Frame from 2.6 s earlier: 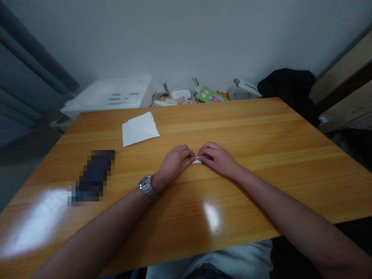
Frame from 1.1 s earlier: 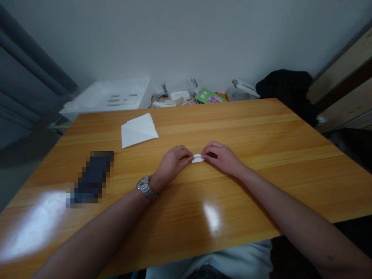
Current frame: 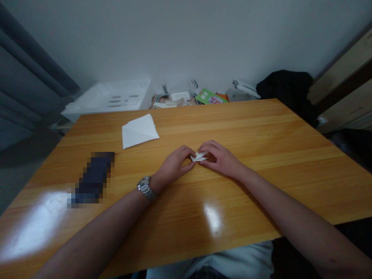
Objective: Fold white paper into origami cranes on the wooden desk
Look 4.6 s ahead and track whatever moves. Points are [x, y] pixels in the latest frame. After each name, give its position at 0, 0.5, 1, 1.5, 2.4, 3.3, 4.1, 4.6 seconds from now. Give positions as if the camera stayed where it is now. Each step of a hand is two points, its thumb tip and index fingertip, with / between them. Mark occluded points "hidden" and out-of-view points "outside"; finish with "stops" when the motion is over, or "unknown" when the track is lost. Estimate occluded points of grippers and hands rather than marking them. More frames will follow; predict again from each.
left hand: [194, 162]/[196, 159] [195, 160]/[196, 160] [196, 161]/[196, 162] [195, 162]/[195, 162] [197, 167]/[201, 163] [201, 171]/[203, 159] stops
right hand: [202, 162]/[199, 155] [202, 159]/[200, 159] [201, 159]/[201, 159] [202, 161]/[201, 163] [206, 163]/[203, 162] [207, 164]/[200, 151] [208, 161]/[201, 148] [207, 158]/[201, 148]

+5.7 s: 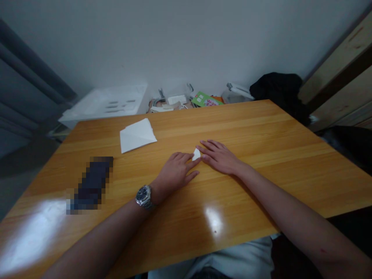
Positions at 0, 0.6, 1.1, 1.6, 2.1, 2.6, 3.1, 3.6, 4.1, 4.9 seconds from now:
left hand: [198, 173]/[202, 159] [197, 169]/[201, 158] [194, 161]/[190, 152] [194, 162]/[192, 154] [195, 163]/[192, 154] [194, 164]/[193, 155] [194, 164]/[194, 157] [194, 163]/[194, 158] stops
right hand: [203, 157]/[197, 147] [204, 156]/[198, 153] [199, 161]/[197, 154] [198, 162]/[195, 154] [197, 161]/[196, 154] [198, 163]/[198, 156] [198, 162]/[199, 157] [198, 162]/[198, 157] [199, 161]/[199, 158] [199, 162]/[200, 162]

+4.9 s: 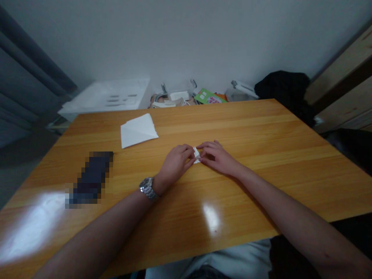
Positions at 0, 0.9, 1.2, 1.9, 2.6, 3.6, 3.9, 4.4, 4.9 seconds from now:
left hand: [196, 159]/[194, 159] [196, 165]/[198, 160] [197, 165]/[198, 161] [196, 168]/[201, 164] [195, 169]/[200, 161] [198, 169]/[196, 159] [190, 161]/[194, 155] [192, 161]/[193, 157] [192, 161]/[192, 158]
right hand: [201, 160]/[202, 160] [202, 163]/[197, 163] [202, 164]/[197, 165] [205, 163]/[197, 160] [205, 162]/[197, 160] [204, 161]/[195, 159] [203, 164]/[194, 157] [201, 163]/[193, 160] [200, 161]/[195, 160]

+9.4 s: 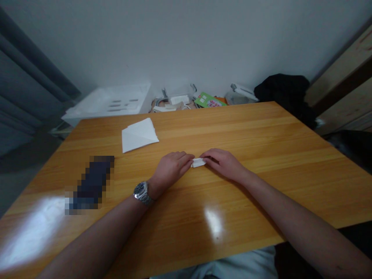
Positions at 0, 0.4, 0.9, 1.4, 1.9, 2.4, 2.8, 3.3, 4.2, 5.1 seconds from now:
left hand: [193, 163]/[193, 160] [195, 167]/[197, 163] [194, 165]/[195, 160] [196, 166]/[196, 163] [198, 171]/[202, 165] [196, 163]/[193, 158] [197, 165]/[193, 158] [196, 164]/[195, 159] [196, 165]/[195, 159] [196, 164]/[195, 162]

